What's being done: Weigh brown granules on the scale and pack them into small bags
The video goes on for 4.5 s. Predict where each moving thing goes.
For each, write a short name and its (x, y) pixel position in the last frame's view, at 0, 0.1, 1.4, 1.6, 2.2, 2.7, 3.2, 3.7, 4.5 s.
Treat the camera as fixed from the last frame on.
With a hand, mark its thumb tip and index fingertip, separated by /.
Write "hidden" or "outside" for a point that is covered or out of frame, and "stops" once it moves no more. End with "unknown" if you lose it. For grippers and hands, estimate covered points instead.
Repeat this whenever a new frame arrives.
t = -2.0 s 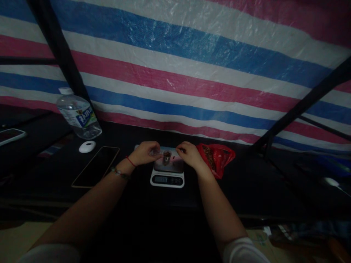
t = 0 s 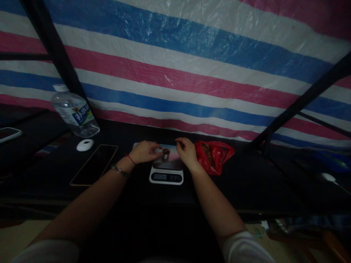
small clear measuring cup: (166, 154) (166, 154) (166, 154) (166, 154) (167, 153) (168, 152) (174, 143) (169, 148) (166, 147)
small clear zip bag: (157, 150) (157, 151) (164, 147) (164, 140) (165, 150) (154, 144) (158, 147) (160, 149) (157, 150)
left hand: (163, 154)/(162, 149) (163, 154)/(163, 151) (166, 155)/(164, 134) (158, 147)/(157, 131) (163, 157)/(165, 138) (158, 149)/(158, 137) (164, 154)/(162, 140) (167, 156)/(165, 146) (164, 154)/(164, 146)
right hand: (178, 143)/(174, 141) (183, 141)/(179, 139) (167, 152)/(165, 143) (173, 146)/(169, 142) (165, 155)/(164, 146) (168, 153)/(170, 142) (172, 148)/(173, 136) (167, 153)/(166, 145) (166, 153)/(165, 138)

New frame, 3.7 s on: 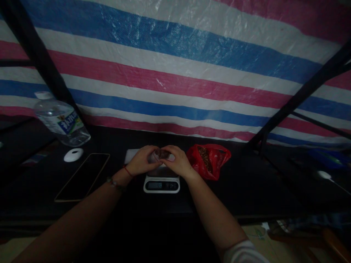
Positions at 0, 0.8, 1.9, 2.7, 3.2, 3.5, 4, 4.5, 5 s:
small clear measuring cup: (164, 154) (160, 154) (200, 154) (191, 149) (186, 146) (187, 147) (188, 145) stops
small clear zip bag: (154, 156) (151, 157) (147, 153) stops
red plastic bag of brown granules: (209, 160) (209, 160) (202, 156) (194, 150) (190, 149) stops
left hand: (161, 163)/(160, 152) (158, 161)/(158, 152) (153, 156)/(153, 152) stops
right hand: (161, 160)/(160, 151) (160, 160)/(159, 145) (201, 159)/(197, 155) (191, 152)/(188, 146) (185, 148)/(183, 145) (185, 147)/(184, 144) (199, 141)/(196, 139) (190, 144)/(187, 143) (187, 146)/(183, 143)

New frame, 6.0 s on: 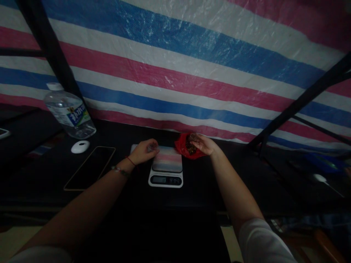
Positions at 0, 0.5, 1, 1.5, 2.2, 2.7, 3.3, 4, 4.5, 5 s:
small clear measuring cup: (194, 139) (176, 141) (169, 155) (169, 154) (169, 154) (169, 154) (169, 154) (169, 154) (173, 149) (167, 152)
small clear zip bag: (152, 147) (151, 147) (154, 148) (152, 147) (151, 145) (149, 144) (150, 145) (152, 145) (155, 148) (159, 154)
left hand: (158, 151)/(157, 148) (158, 150)/(157, 147) (160, 153)/(160, 142) (160, 152)/(157, 148) (158, 150)/(156, 146) (156, 147)/(154, 144) (157, 148)/(156, 146) (158, 149)/(157, 145) (162, 153)/(160, 147) (166, 159)/(164, 153)
right hand: (195, 137)/(193, 135) (173, 146)/(172, 138) (171, 154)/(172, 141) (180, 147)/(176, 142) (186, 146)/(182, 146) (189, 145)/(186, 145) (183, 146)/(182, 148) (180, 146)/(179, 146) (172, 153)/(171, 146) (166, 156)/(165, 148)

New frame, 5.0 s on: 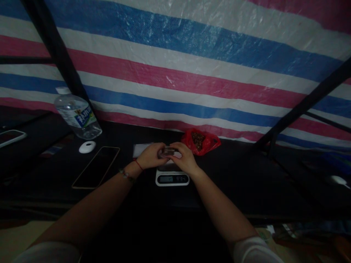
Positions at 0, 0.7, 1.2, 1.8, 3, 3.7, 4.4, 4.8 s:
small clear measuring cup: (169, 151) (172, 150) (178, 151) hidden hidden (177, 155) stops
small clear zip bag: (162, 153) (162, 152) (152, 158) (169, 152) (175, 160) (179, 182) (177, 199) (177, 199)
left hand: (169, 159)/(167, 153) (167, 155)/(164, 151) (154, 150)/(162, 148) (164, 161)/(172, 153) (168, 155)/(167, 155) (175, 172)/(172, 171) (176, 185)/(175, 183) (175, 184)/(174, 183)
right hand: (168, 156)/(168, 147) (172, 156)/(170, 140) (174, 153)/(175, 139) (174, 154)/(172, 154) (179, 154)/(178, 154) (181, 170)/(179, 169) (179, 182)/(178, 183) (179, 184)/(177, 184)

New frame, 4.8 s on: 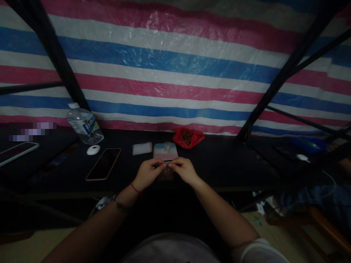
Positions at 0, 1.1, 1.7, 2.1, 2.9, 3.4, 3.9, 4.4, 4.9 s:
small clear zip bag: (167, 172) (199, 158) stops
small clear zip bag: hidden (147, 146) (149, 148) (169, 170) (167, 167) (164, 166) (167, 168) stops
left hand: (166, 166)/(166, 166) (151, 151)/(150, 140) (155, 155)/(153, 136) (170, 180)/(175, 162) (169, 179)/(166, 176) (167, 177)/(167, 180) (167, 171)/(164, 177) (163, 174)/(163, 180) (160, 171)/(160, 178)
right hand: (169, 165)/(168, 166) (202, 151)/(202, 147) (179, 156)/(177, 157) (166, 172)/(166, 175) (165, 170)/(167, 173) (164, 171)/(167, 178) (165, 174)/(166, 179) (169, 173)/(170, 180) (173, 167)/(170, 168)

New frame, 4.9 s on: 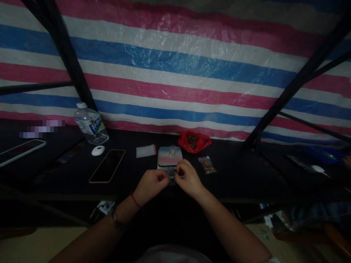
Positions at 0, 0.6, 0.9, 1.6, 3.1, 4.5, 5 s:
small clear zip bag: (171, 177) (169, 181) (166, 182) (163, 178) (186, 134) hidden hidden
red plastic bag of brown granules: (194, 142) (194, 142) (194, 142) (194, 142) (196, 143) (201, 149) (201, 149)
left hand: (166, 178)/(166, 185) (171, 193)/(175, 170) (170, 189)/(173, 172) (166, 184)/(168, 169) (188, 135)/(187, 135) unknown
right hand: (179, 174)/(176, 176) (167, 187)/(167, 177) (171, 179)/(167, 180) (172, 152)/(174, 143) (206, 139)/(206, 141) (200, 151)/(197, 149) (198, 154)/(193, 152)

